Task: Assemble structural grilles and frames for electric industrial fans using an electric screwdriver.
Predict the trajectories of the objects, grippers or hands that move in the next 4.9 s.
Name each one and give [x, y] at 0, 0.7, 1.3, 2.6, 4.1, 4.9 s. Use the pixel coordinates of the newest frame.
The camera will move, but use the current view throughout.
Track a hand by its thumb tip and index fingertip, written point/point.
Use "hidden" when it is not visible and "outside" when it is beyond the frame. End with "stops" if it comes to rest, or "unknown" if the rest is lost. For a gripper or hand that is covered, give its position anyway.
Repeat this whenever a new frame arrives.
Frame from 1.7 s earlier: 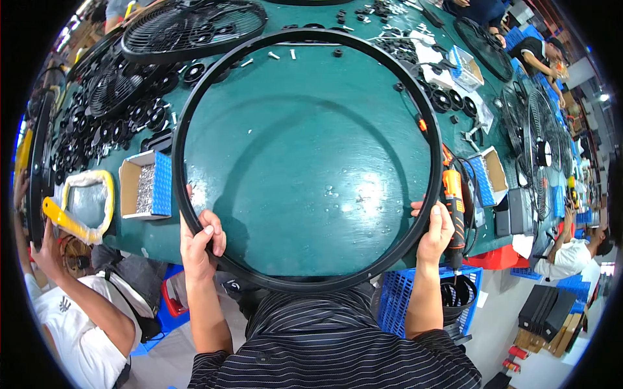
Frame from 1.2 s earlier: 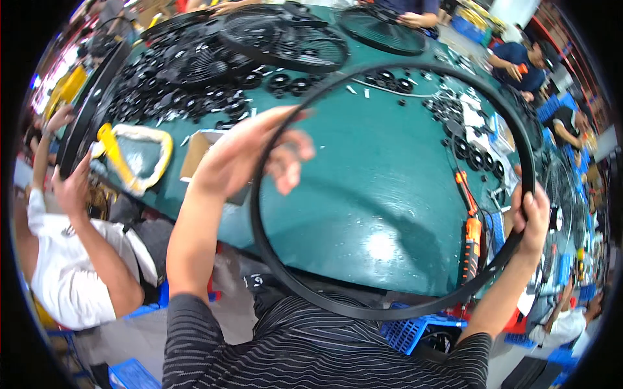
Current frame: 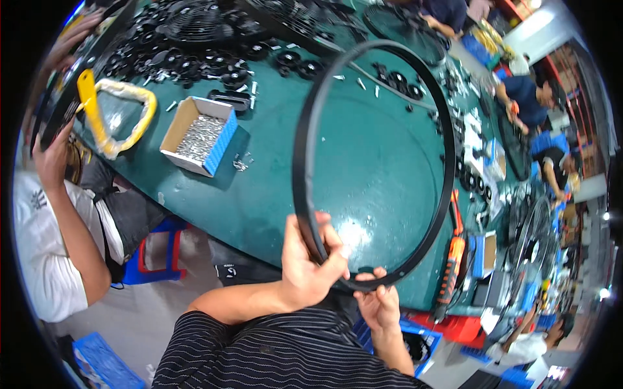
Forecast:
black plastic fan ring: [373, 165] [384, 152] [400, 164] [368, 204] [365, 199] [365, 199]
left hand: [344, 246]/[328, 212] [359, 301]/[348, 272] [312, 253]/[274, 173] [254, 206]/[254, 169] [361, 176]/[354, 116] [298, 322]/[346, 232]
right hand: [382, 288]/[380, 268] [396, 284]/[393, 255] [445, 249]/[446, 235] [426, 259]/[432, 254] [584, 278]/[590, 276] [540, 314]/[576, 216]

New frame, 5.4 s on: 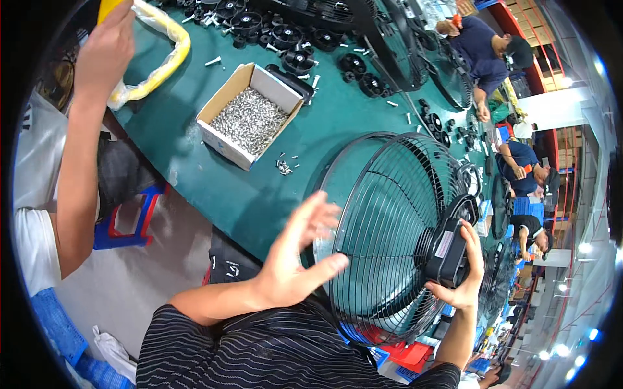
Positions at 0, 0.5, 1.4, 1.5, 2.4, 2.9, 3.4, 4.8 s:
black plastic fan ring: [382, 231] [378, 221] [373, 215] [374, 215] [390, 243] [375, 237] [363, 230] [374, 228]
black wire fan grille with motor housing: [404, 239] [386, 218] [382, 213] [383, 213] [386, 237] [362, 222] [354, 217] [383, 229]
orange and black electric screwdriver: [428, 316] [428, 316] [428, 316] [428, 316] [428, 316] [428, 316] [428, 316] [433, 292]
left hand: [344, 258]/[328, 190] [310, 232]/[316, 197] [307, 238]/[311, 204] [307, 238]/[311, 204] [331, 163]/[338, 134] [292, 120]/[297, 101] [272, 104]/[277, 93] [281, 175]/[278, 172]
right hand: [430, 283]/[463, 228] [412, 261]/[432, 208] [412, 268]/[435, 208] [412, 270]/[438, 208] [413, 310]/[430, 295] [387, 326]/[425, 302] [385, 327]/[424, 302] [426, 303]/[437, 300]

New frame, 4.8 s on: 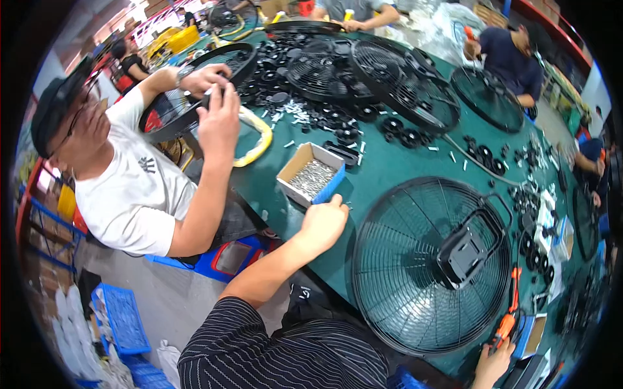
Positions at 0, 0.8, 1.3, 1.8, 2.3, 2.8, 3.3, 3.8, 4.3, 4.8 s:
orange and black electric screwdriver: [502, 334] [513, 348] [521, 361] [493, 357] [469, 361] [501, 380] [505, 378] outside [541, 347] [539, 326]
small silver screw: hidden hidden hidden hidden [411, 334] [390, 330] [448, 345] [508, 352] [509, 327] hidden
left hand: [339, 216]/[338, 215] [309, 181]/[310, 178] [310, 176]/[312, 175] [389, 271]/[395, 271] [398, 335]/[408, 333] [381, 327]/[388, 326] [384, 319]/[399, 315] [473, 342]/[486, 341] [492, 316]/[488, 326] [484, 318]/[483, 325]
right hand: [491, 345]/[505, 341] [543, 379]/[550, 365] [550, 371]/[558, 350] [534, 388]/[554, 352] outside/[538, 360] outside/[525, 364] [504, 387]/[523, 359] unknown

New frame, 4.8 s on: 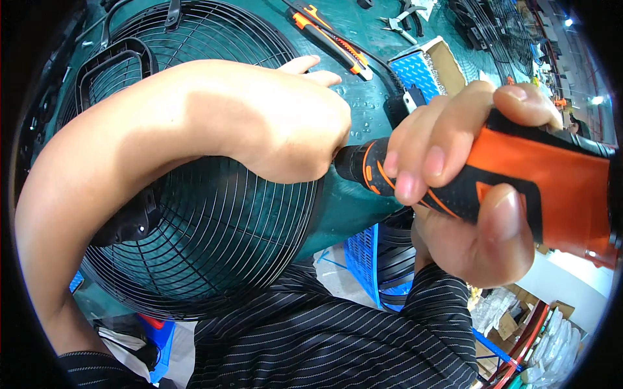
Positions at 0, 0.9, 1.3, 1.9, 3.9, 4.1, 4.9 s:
black plastic fan ring: [195, 163] [195, 163] [195, 163] [171, 157] [131, 170] stops
black wire fan grille with motor housing: [188, 170] [188, 170] [188, 170] [163, 159] [125, 169] stops
orange and black electric screwdriver: [492, 180] [469, 198] [516, 204] hidden hidden hidden hidden
left hand: [300, 149]/[323, 144] [310, 146]/[301, 144] [313, 157]/[367, 95] [235, 310]/[197, 290] [63, 260]/[64, 256] [63, 257]/[64, 254] [121, 313]/[111, 313]
right hand: [539, 245]/[540, 34] [412, 219]/[465, 86] [480, 211]/[506, 128] [464, 126]/[478, 109] unknown

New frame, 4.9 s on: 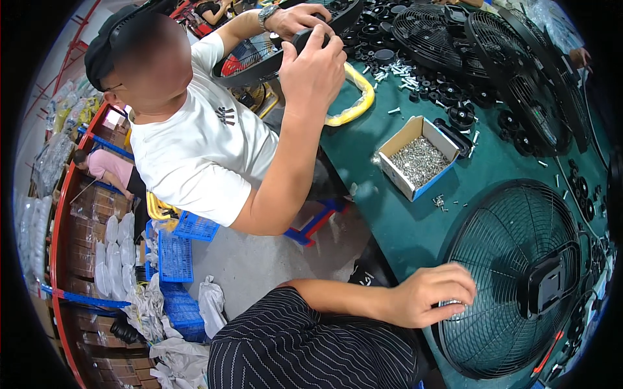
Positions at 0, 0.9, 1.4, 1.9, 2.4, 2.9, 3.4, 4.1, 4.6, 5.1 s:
left hand: [459, 307]/[467, 302] [475, 246]/[475, 245] [473, 239]/[474, 240] [482, 213]/[481, 214] [447, 376]/[452, 376] [449, 370]/[453, 374] [452, 369]/[454, 374] [450, 372]/[450, 378] [448, 385]/outside [448, 385]/outside

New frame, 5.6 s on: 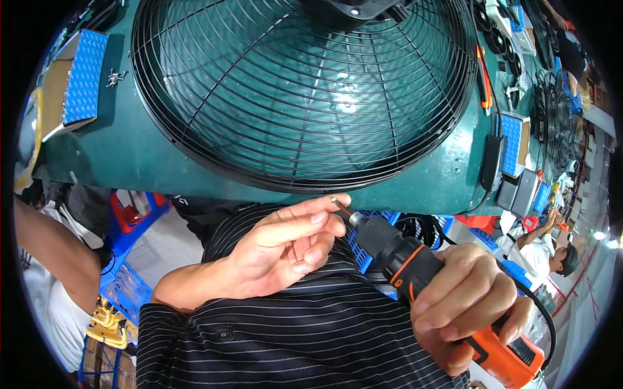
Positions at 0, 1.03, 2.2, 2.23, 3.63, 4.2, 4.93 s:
orange and black electric screwdriver: [450, 301] [383, 316] [388, 304] [388, 304] [514, 223] [519, 227] [521, 271]
small silver screw: [335, 200] [312, 190] hidden hidden hidden hidden hidden
left hand: [318, 213]/[347, 201] [317, 218]/[348, 205] [243, 184]/[223, 99] [242, 183]/[223, 99] [150, 92]/[124, 48] [72, 97]/[73, 93] [68, 84]/[65, 86]
right hand: [450, 365]/[509, 328] [362, 379]/outside [345, 366]/[389, 380] [346, 366]/[383, 381] [520, 216]/[533, 193] [520, 211]/[536, 190] [534, 278]/[559, 244]

